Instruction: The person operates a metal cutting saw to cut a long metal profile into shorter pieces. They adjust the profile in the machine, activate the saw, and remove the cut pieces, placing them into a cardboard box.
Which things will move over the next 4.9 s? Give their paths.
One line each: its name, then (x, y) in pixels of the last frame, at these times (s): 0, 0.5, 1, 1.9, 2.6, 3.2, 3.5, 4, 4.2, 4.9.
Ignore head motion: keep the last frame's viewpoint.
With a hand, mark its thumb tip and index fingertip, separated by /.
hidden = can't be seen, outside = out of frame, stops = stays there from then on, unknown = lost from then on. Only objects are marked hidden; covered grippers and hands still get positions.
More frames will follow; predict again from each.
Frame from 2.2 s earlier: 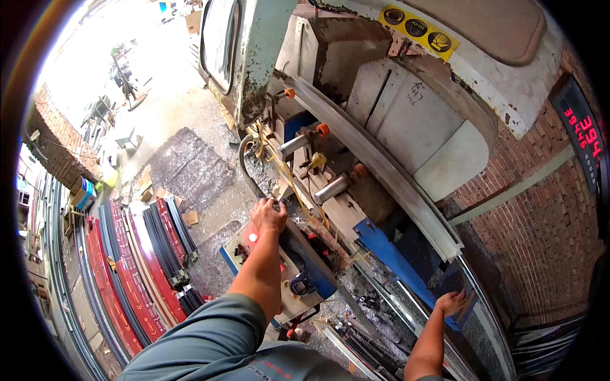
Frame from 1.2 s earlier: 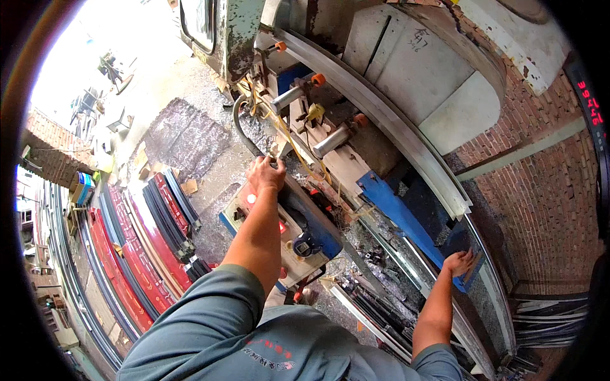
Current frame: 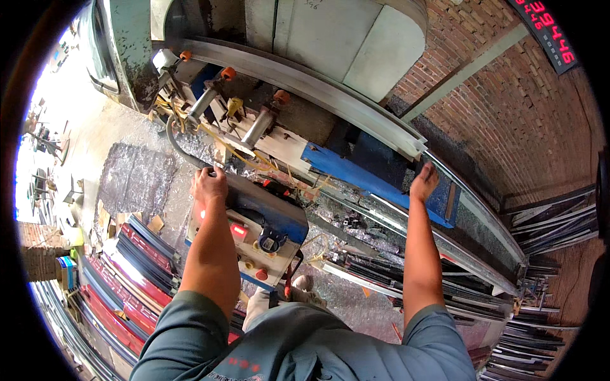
right hand: (426, 164)/(428, 163) (405, 152)/(416, 151) (401, 152)/(419, 153) (401, 152)/(417, 155) (403, 152)/(420, 155) (405, 151)/(420, 156) (403, 150)/(419, 155) (402, 150)/(417, 154) (403, 150)/(417, 153) (408, 151)/(421, 155)

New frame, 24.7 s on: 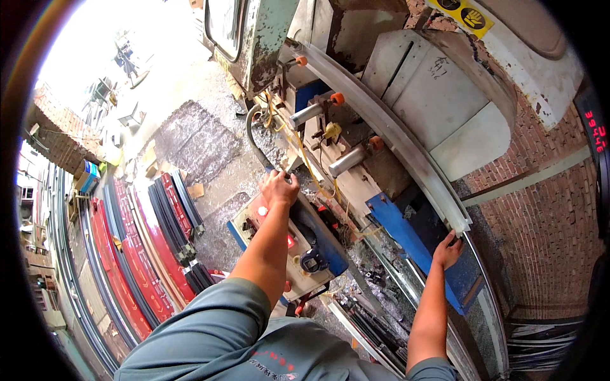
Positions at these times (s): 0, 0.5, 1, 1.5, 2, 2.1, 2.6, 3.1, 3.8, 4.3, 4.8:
long silver metal profile: (398, 135) (400, 136) (411, 139) (411, 138) (402, 131) (402, 131) (400, 131) stops

